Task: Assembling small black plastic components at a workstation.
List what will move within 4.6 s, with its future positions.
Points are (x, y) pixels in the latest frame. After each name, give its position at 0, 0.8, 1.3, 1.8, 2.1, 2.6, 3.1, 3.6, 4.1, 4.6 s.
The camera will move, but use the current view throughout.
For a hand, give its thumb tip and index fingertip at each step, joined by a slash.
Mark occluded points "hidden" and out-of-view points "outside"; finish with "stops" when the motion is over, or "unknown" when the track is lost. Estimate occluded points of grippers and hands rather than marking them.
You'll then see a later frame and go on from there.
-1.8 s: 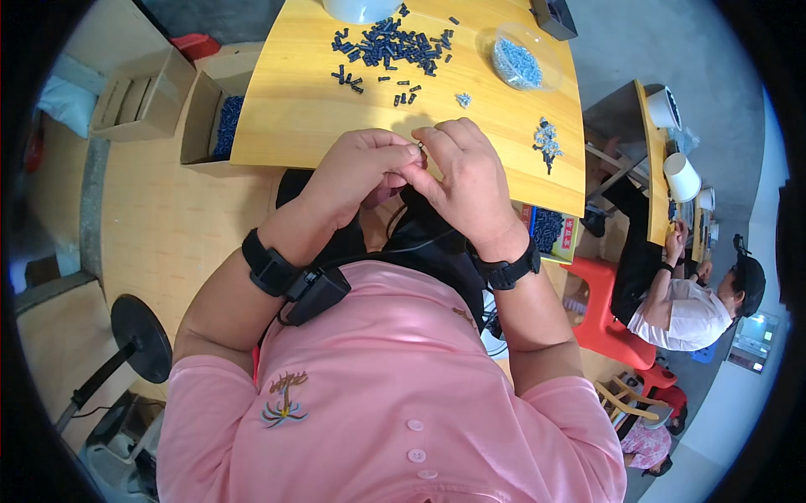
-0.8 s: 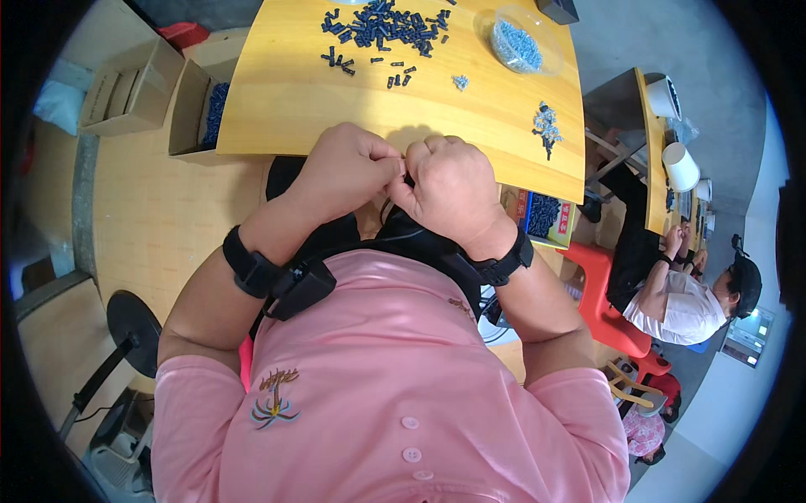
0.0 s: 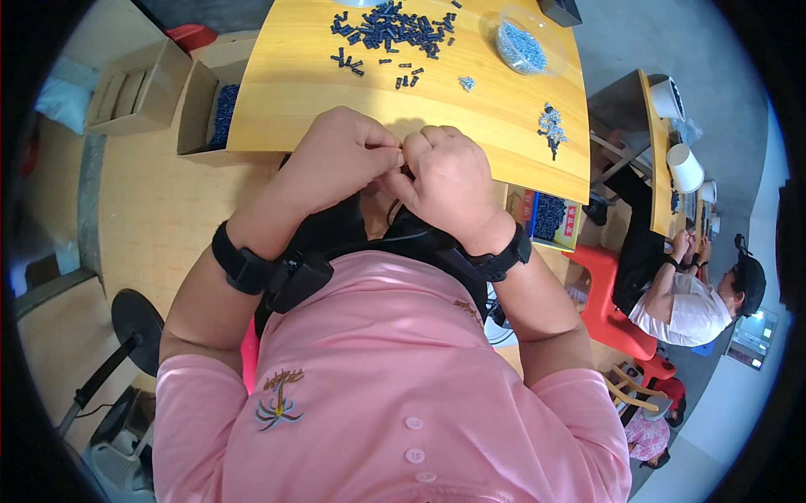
small black plastic piece: hidden hidden hidden hidden hidden hidden (436, 42) (440, 45) (418, 104) (425, 115)
left hand: (398, 155)/(394, 162) (181, 81)/(186, 80) (226, 75)/(236, 71) (373, 106)/(376, 108) (364, 106)/(370, 107) (360, 111)/(367, 109) unknown
right hand: (394, 171)/(414, 158) (425, 156)/(436, 151) (421, 151)/(428, 146) (444, 122)/(450, 124) (456, 57)/(457, 57) (444, 40)/(443, 36) (446, 42)/(443, 38) (447, 48)/(448, 45) (427, 111)/(429, 102) (438, 126)/(441, 114)

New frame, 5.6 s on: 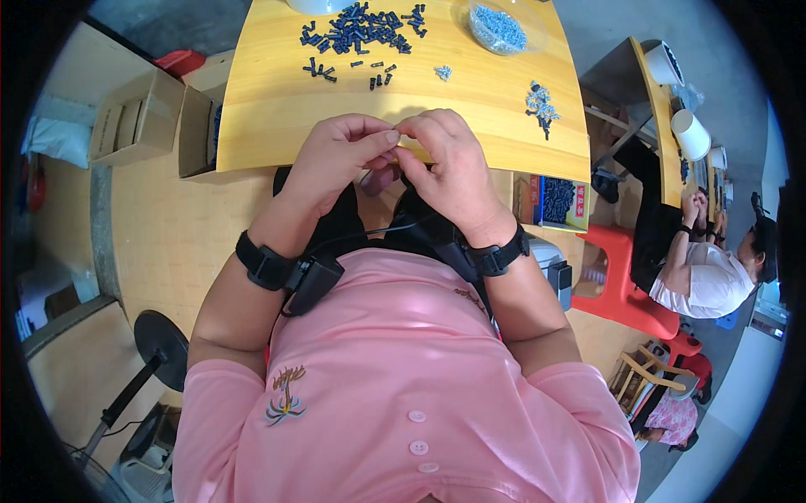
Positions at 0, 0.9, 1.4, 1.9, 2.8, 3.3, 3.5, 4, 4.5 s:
small black plastic piece: (397, 138) (368, 116) hidden hidden (369, 116) (368, 115) (368, 115) (373, 117) (378, 118)
tiny metal spring with light blue tip: hidden hidden (443, 88) (450, 93) (445, 107) (440, 105) (443, 107) (444, 106) (433, 104)
left hand: (393, 134)/(394, 133) (363, 115)/(367, 119) unknown
right hand: (406, 152)/(406, 129) (453, 80)/(458, 83) (452, 93)/(457, 94) (459, 99)/(464, 99) (457, 114)/(458, 110) (449, 105)/(453, 103) (464, 107)/(466, 105) (455, 109)/(457, 105) (446, 108)/(449, 106)

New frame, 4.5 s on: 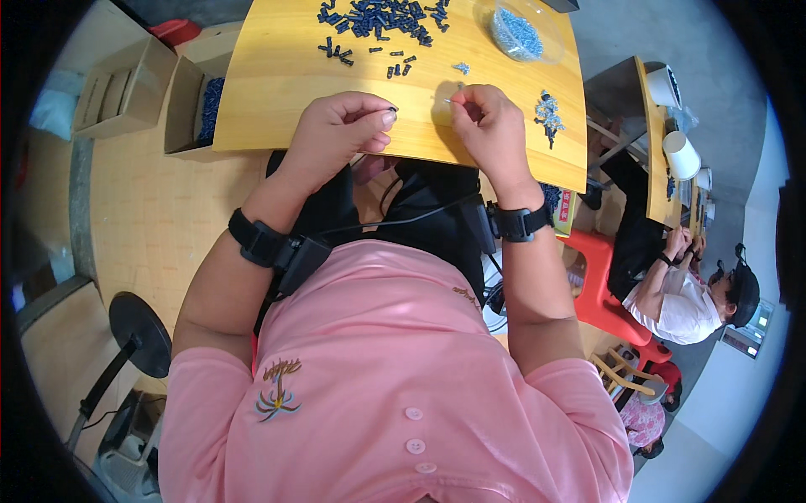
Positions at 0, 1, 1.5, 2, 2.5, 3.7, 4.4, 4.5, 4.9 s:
small black plastic piece: (392, 109) (406, 122) (405, 126) (409, 116) (416, 119) (390, 113) (374, 104) stops
tiny metal spring with light blue tip: (448, 102) (410, 121) (408, 125) (414, 112) (417, 112) (392, 109) (377, 103) stops
left hand: (386, 116)/(388, 112) (400, 125)/(399, 123) (399, 134)/(396, 131) (406, 122)/(409, 121) (408, 120)/(415, 125) (387, 114)/(396, 118) (371, 105)/(378, 107) stops
right hand: (461, 107)/(463, 106) (431, 131)/(429, 118) (422, 132)/(422, 121) (424, 132)/(426, 108) (415, 137)/(424, 106) (402, 127)/(406, 102) (410, 66)/(419, 71) (410, 68)/(418, 72) (424, 78)/(430, 75)

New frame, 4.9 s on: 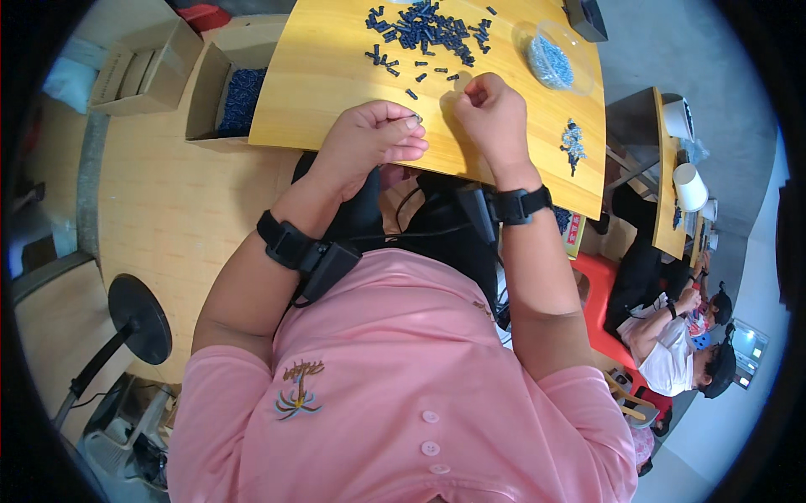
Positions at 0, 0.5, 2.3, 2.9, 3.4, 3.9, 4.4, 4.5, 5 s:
small black plastic piece: (416, 119) (420, 117) (462, 154) (464, 154) (463, 153) (465, 147) (465, 148) (466, 147) (467, 138)
tiny metal spring with light blue tip: (419, 119) (423, 117) (465, 153) (467, 153) hidden hidden hidden hidden hidden
left hand: (413, 120)/(417, 121) (416, 118)/(419, 120) (455, 151)/(460, 155) (451, 155)/(461, 157) (458, 153)/(459, 155) (459, 159)/(461, 150) (456, 158)/(458, 148) (456, 157)/(457, 147) (457, 150)/(456, 142)
right hand: (464, 97)/(469, 95) (465, 122)/(464, 116) (480, 153)/(478, 138) (484, 154)/(484, 138) (480, 148)/(478, 136) (484, 146)/(485, 139) (483, 148)/(483, 144) (481, 147)/(482, 142) (474, 153)/(478, 136)

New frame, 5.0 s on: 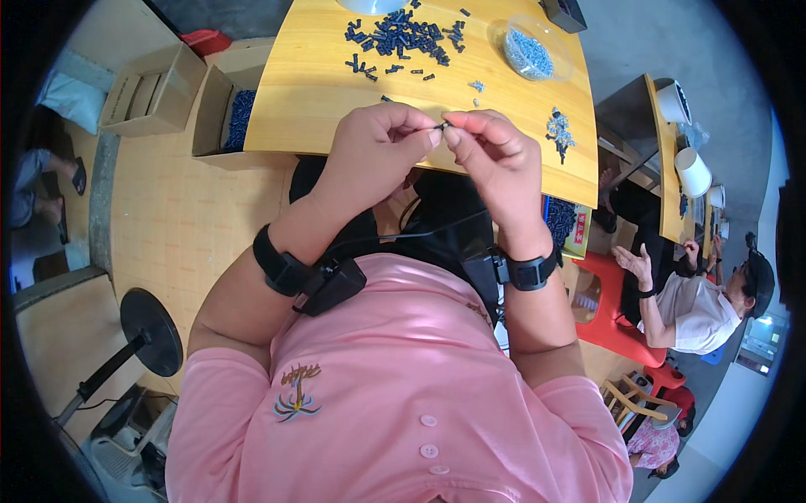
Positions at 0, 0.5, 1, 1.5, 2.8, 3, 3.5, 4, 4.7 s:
small black plastic piece: (438, 127) (437, 130) (435, 133) (429, 136) (377, 124) (351, 114) hidden hidden hidden
small black plastic piece: (443, 126) (439, 127) (436, 131) (430, 135) (379, 122) (353, 112) hidden hidden hidden
left hand: (430, 139)/(430, 133) (432, 137)/(435, 141) (433, 140)/(438, 146) (422, 147)/(425, 150) (376, 131)/(383, 130) (345, 118)/(353, 115) (206, 97)/(214, 94) (234, 96)/(239, 88) (362, 70)/(368, 65)
right hand: (445, 140)/(448, 123) (437, 151)/(447, 122) (431, 152)/(440, 126) (424, 156)/(447, 146) (402, 161)/(418, 145) (401, 160)/(413, 139) (423, 170)/(431, 158) (419, 167)/(424, 153) (423, 166)/(426, 161)

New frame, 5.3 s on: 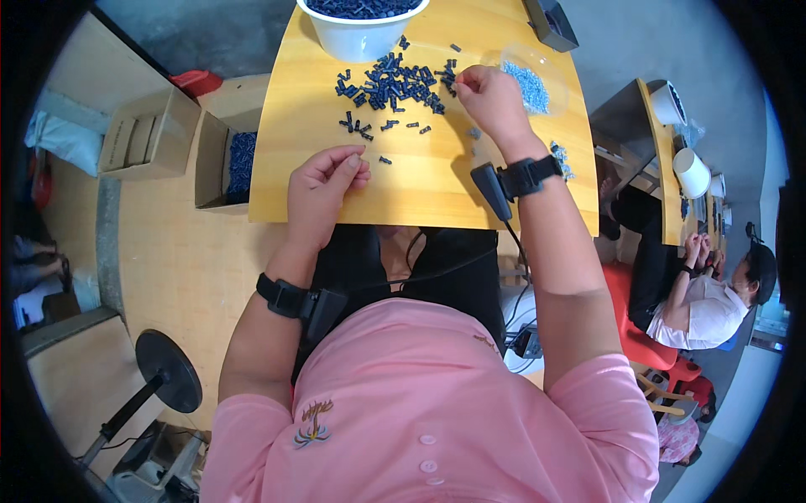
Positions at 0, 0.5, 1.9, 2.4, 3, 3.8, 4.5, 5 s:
small black plastic piece: hidden (440, 73) (434, 157) (428, 187) (437, 192) (434, 199) (414, 183) (399, 174)
left hand: (354, 158)/(361, 149) (352, 158)/(359, 148) (365, 162)/(365, 150) (415, 188)/(417, 177) (425, 200)/(431, 183) (427, 201)/(432, 170) (415, 188)/(417, 184) (399, 180)/(403, 175)
right hand: (459, 85)/(461, 85) (449, 76)/(450, 75) (437, 159)/(443, 159) (437, 194)/(436, 181) (449, 202)/(448, 187) (436, 212)/(440, 194) (465, 191)/(467, 181) (481, 151)/(483, 151)

